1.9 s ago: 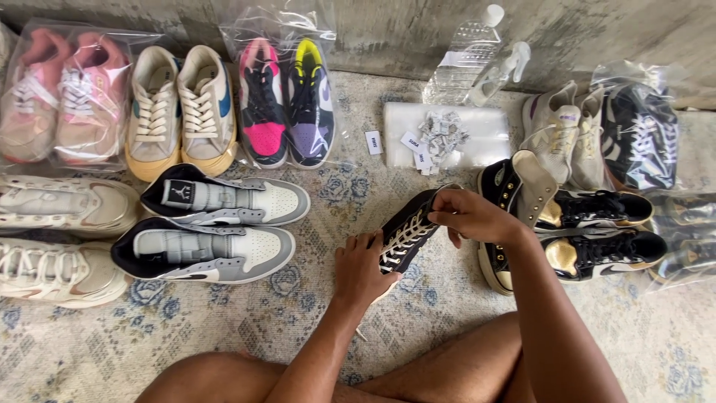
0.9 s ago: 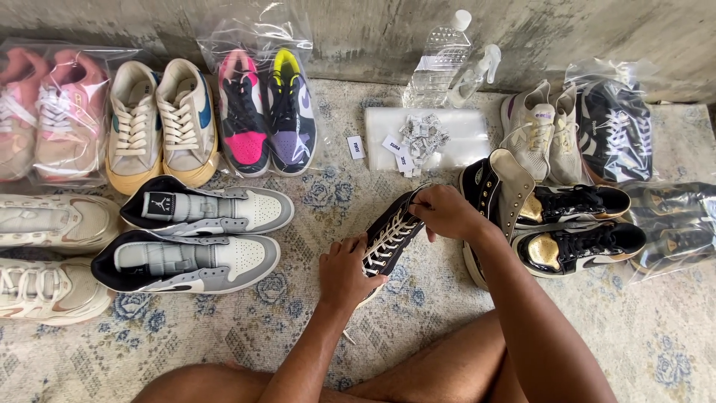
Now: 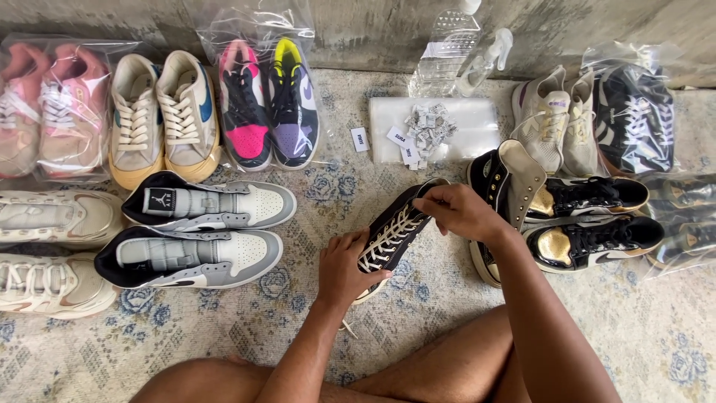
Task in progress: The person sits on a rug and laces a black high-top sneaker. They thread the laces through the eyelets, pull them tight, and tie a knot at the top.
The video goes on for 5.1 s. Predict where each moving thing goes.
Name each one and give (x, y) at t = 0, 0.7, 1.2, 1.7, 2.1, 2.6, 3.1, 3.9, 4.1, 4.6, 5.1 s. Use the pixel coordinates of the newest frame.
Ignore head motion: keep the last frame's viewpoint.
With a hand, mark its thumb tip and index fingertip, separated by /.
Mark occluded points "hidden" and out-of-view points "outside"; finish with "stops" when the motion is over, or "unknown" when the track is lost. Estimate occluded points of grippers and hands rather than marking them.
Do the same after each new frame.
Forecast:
black high-top sneaker with white laces: (392, 234) (394, 235) (391, 238) (409, 226) (424, 219) (429, 234) (445, 227) (450, 230) (432, 238) (408, 245) (409, 241)
white shoelace: (390, 235) (391, 240) (385, 252) (383, 266) (402, 237) (386, 225) (401, 217) (410, 227) (408, 233) (382, 256) (394, 248)
left hand: (392, 270)/(368, 231) (372, 250)/(373, 249) (369, 281)/(364, 278) (350, 305)/(346, 323) (351, 280)/(344, 301) (277, 222)/(284, 241) (307, 231)/(315, 244) (333, 266)/(336, 272) (325, 255)/(331, 262) (328, 265)/(326, 271) (363, 263)/(350, 254)
right hand: (423, 204)/(422, 218) (423, 205)/(424, 209) (424, 207)/(424, 212) (447, 198)/(449, 203) (486, 182)/(483, 198) (489, 203)/(483, 219) (522, 183)/(514, 203) (510, 188)/(506, 208) (476, 197)/(472, 206) (433, 204)/(430, 211) (449, 225)/(445, 224)

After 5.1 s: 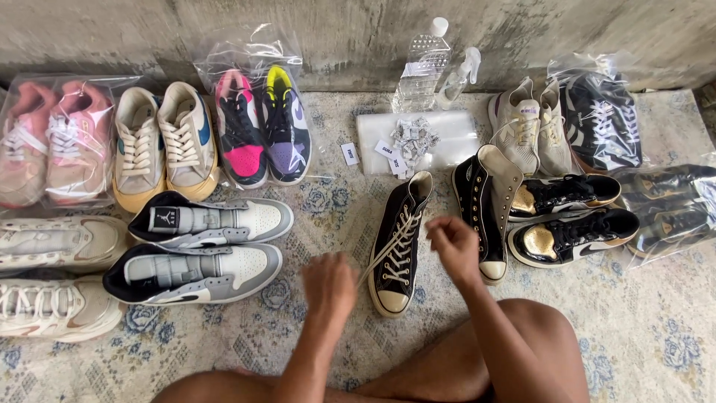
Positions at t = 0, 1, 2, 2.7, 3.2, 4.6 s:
white shoelace: (383, 253) (390, 264) (370, 260) (357, 267) (338, 271) (365, 291)
left hand: (355, 269)/(343, 262) (374, 289)/(370, 300) (313, 276)/(316, 285) (318, 301)/(320, 297) (306, 298)/(290, 294) (348, 297)/(351, 287)
right hand: (430, 227)/(427, 226) (396, 245)/(392, 251) (429, 227)/(424, 230) (382, 288)/(374, 292) (357, 330)/(376, 342) (365, 301)/(362, 297)

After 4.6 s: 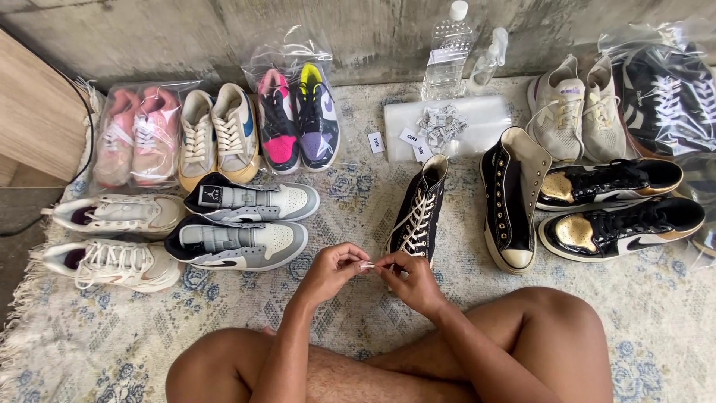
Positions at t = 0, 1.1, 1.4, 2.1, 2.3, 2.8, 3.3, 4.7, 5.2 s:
white shoelace: (380, 262) (383, 266) (380, 265) (362, 262) (356, 261) (362, 244) (363, 247) (397, 268) (398, 267)
left hand: (363, 265)/(367, 257) (369, 265)/(371, 256) (369, 264)/(370, 256) (343, 243)/(343, 237) (325, 239)/(323, 230) (309, 235)/(309, 227) (310, 236)/(310, 227) (388, 289)/(396, 276) (383, 304)/(387, 301)
right hand: (381, 272)/(378, 268) (385, 270)/(378, 263) (383, 269)/(377, 266) (372, 280)/(371, 288) (379, 288)/(377, 289) (412, 258)/(416, 259) (406, 264)/(407, 262) (398, 273)/(400, 274) (410, 255)/(422, 233)

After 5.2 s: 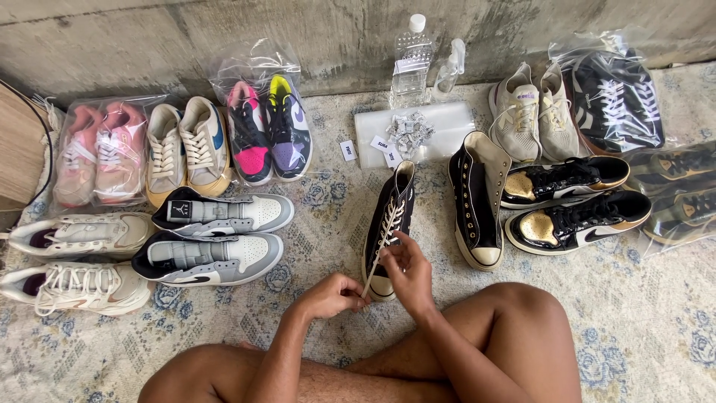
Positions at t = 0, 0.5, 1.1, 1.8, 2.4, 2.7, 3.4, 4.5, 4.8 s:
white shoelace: (374, 268) (379, 262) (378, 264) (379, 265) (374, 264) (365, 261) (366, 265) (376, 248) (376, 244)
left hand: (361, 305)/(365, 302) (367, 307)/(373, 304) (368, 308)/(374, 305) (367, 308)/(373, 305) (363, 303)/(368, 299) (345, 297)/(348, 293) (344, 266)/(348, 259) (364, 275)/(357, 279) (366, 269)/(362, 269)
right hand: (385, 254)/(396, 233) (391, 220)/(384, 219) (392, 221)/(391, 222) (393, 233)/(393, 228) (386, 234)/(388, 236) (370, 249)/(369, 252) (367, 270)/(365, 275) (358, 307)/(359, 313) (355, 304)/(356, 304)

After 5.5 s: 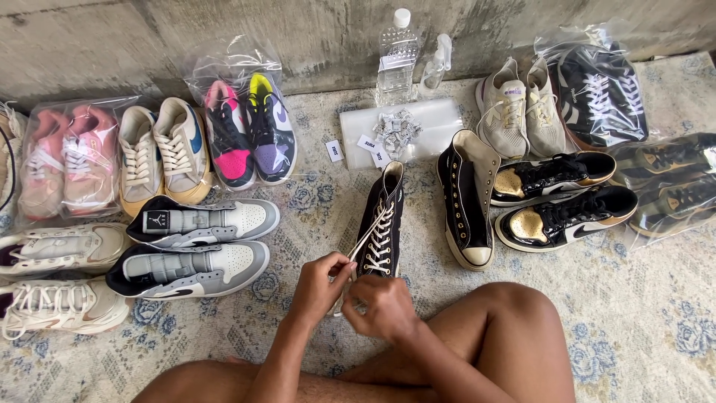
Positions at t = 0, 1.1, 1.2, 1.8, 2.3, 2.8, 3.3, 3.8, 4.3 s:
white shoelace: (359, 249) (371, 273) (367, 275) (347, 267) (342, 270) (345, 277) (345, 287) (349, 281) (350, 284)
left hand: (353, 271)/(352, 270) (358, 308)/(354, 309) (348, 305)/(344, 310) (297, 280)/(300, 290) (288, 283)/(289, 295) (296, 296)/(297, 306) (296, 323)/(293, 330) (330, 298)/(328, 308) (338, 279)/(341, 291)
right hand: (353, 293)/(351, 299) (376, 252)/(373, 266) (379, 249)/(377, 266) (390, 246)/(384, 261) (387, 249)/(386, 264) (386, 249)/(386, 266) (369, 259)/(381, 261) (349, 280)/(338, 269) (348, 279)/(346, 278)

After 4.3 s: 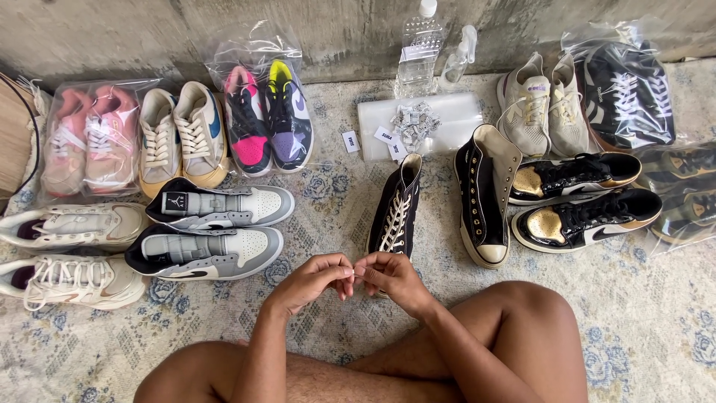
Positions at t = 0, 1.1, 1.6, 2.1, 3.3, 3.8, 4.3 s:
left hand: (350, 270)/(352, 282) (350, 262)/(346, 271) (348, 261)/(347, 268) (353, 268)/(358, 251) stops

